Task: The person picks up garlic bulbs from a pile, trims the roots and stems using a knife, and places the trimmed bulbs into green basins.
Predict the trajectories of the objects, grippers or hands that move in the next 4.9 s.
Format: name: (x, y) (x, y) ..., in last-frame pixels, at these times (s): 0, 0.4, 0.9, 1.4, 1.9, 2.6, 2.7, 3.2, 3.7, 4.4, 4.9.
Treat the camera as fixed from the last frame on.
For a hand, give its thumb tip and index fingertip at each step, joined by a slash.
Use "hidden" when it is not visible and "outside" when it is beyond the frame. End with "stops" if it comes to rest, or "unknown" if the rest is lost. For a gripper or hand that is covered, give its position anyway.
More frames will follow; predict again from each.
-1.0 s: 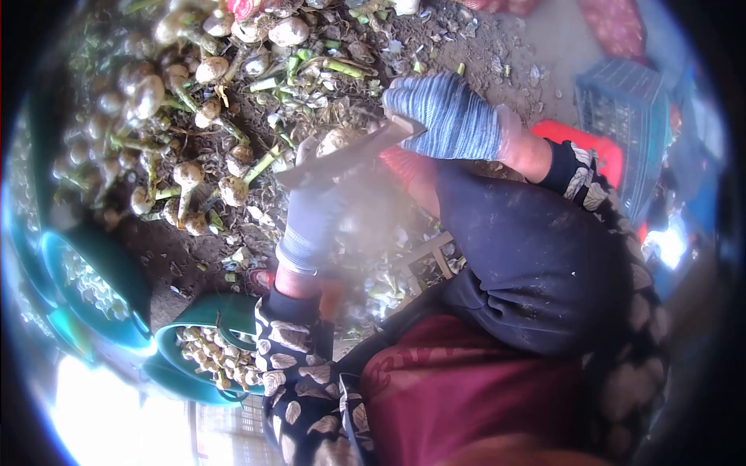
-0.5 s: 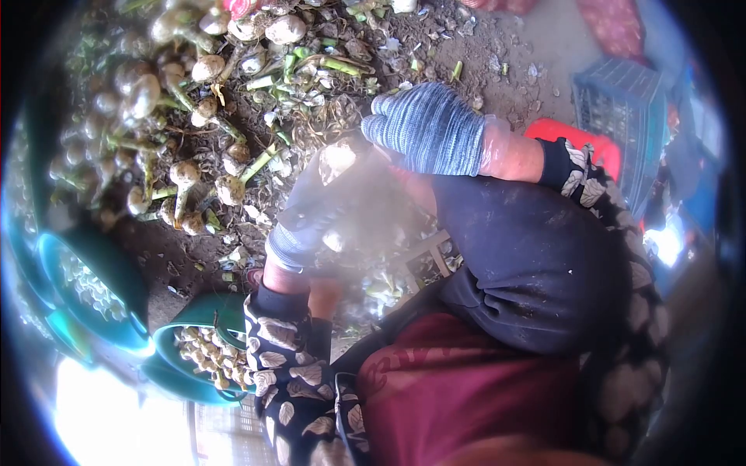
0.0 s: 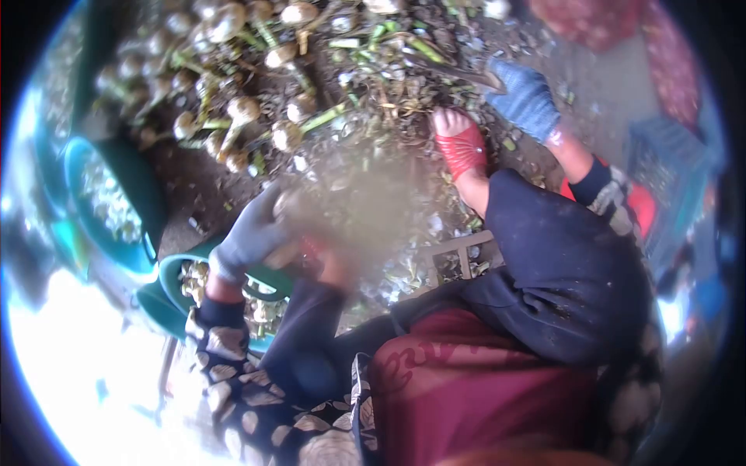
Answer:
knife with broad steel blade: (457, 73) (456, 76) (445, 80) (379, 140) (393, 147) (479, 57) (482, 55) (417, 48) (419, 95) (418, 108) (426, 96)
large garlic bulb with green stem: (287, 136) (287, 136) (267, 128) (371, 113) (402, 121) (407, 144) (421, 143) (413, 109) (415, 124) (395, 120) (403, 136)
left hand: (303, 230)/(299, 195) (252, 256)/(244, 250) (286, 117)/(267, 123) (387, 151)/(377, 118) (425, 161)/(393, 116) (422, 168)/(395, 117) (447, 169)/(413, 109) (431, 133)/(388, 84) (436, 141)/(401, 102) (419, 133)/(386, 107) (440, 160)/(454, 137)
right hand: (486, 91)/(487, 66) (483, 93)/(485, 67) (471, 96)/(475, 74) (441, 114)/(432, 91) (454, 123)/(444, 97) (494, 79)/(503, 64) (488, 78)/(495, 66) (455, 122)/(438, 92) (459, 125)/(462, 104) (470, 107)/(472, 95) (464, 101)/(470, 86)

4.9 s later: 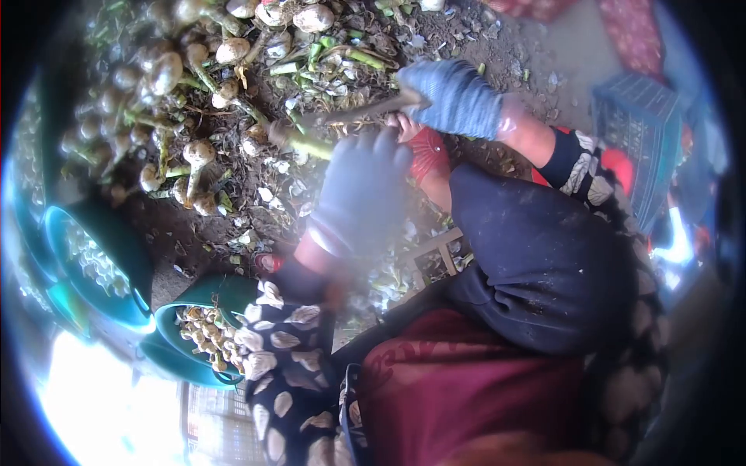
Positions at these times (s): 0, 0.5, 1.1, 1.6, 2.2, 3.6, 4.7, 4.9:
knife with broad steel blade: (367, 111) (402, 93) (436, 79) (329, 173) hidden (425, 71) (412, 72) (373, 54)
large garlic bulb with green stem: (350, 158) (224, 302) hidden hidden hidden hidden hidden hidden
garlic bulb with pale stem: (198, 153) (198, 153) (194, 150) (326, 140) (327, 196) hidden hidden hidden
small brownish garlic bulb: (204, 204) (204, 204) (204, 204) (204, 204) (204, 204) (194, 196) (338, 187) (350, 150)
left hand: (392, 174)/(402, 148) (266, 303)/(264, 287) (217, 142)/(185, 153) (371, 159)/(329, 121) (361, 196)/(327, 153) (204, 183)/(195, 208) (325, 186)/(327, 151) (376, 157)/(342, 128)
right hand: (407, 107)/(411, 91) (474, 89)/(472, 77) (444, 92)/(450, 77) (388, 134)/(373, 109) (450, 72)/(457, 65) (438, 89)/(440, 70) (432, 90)/(434, 81) (407, 127)/(398, 125)

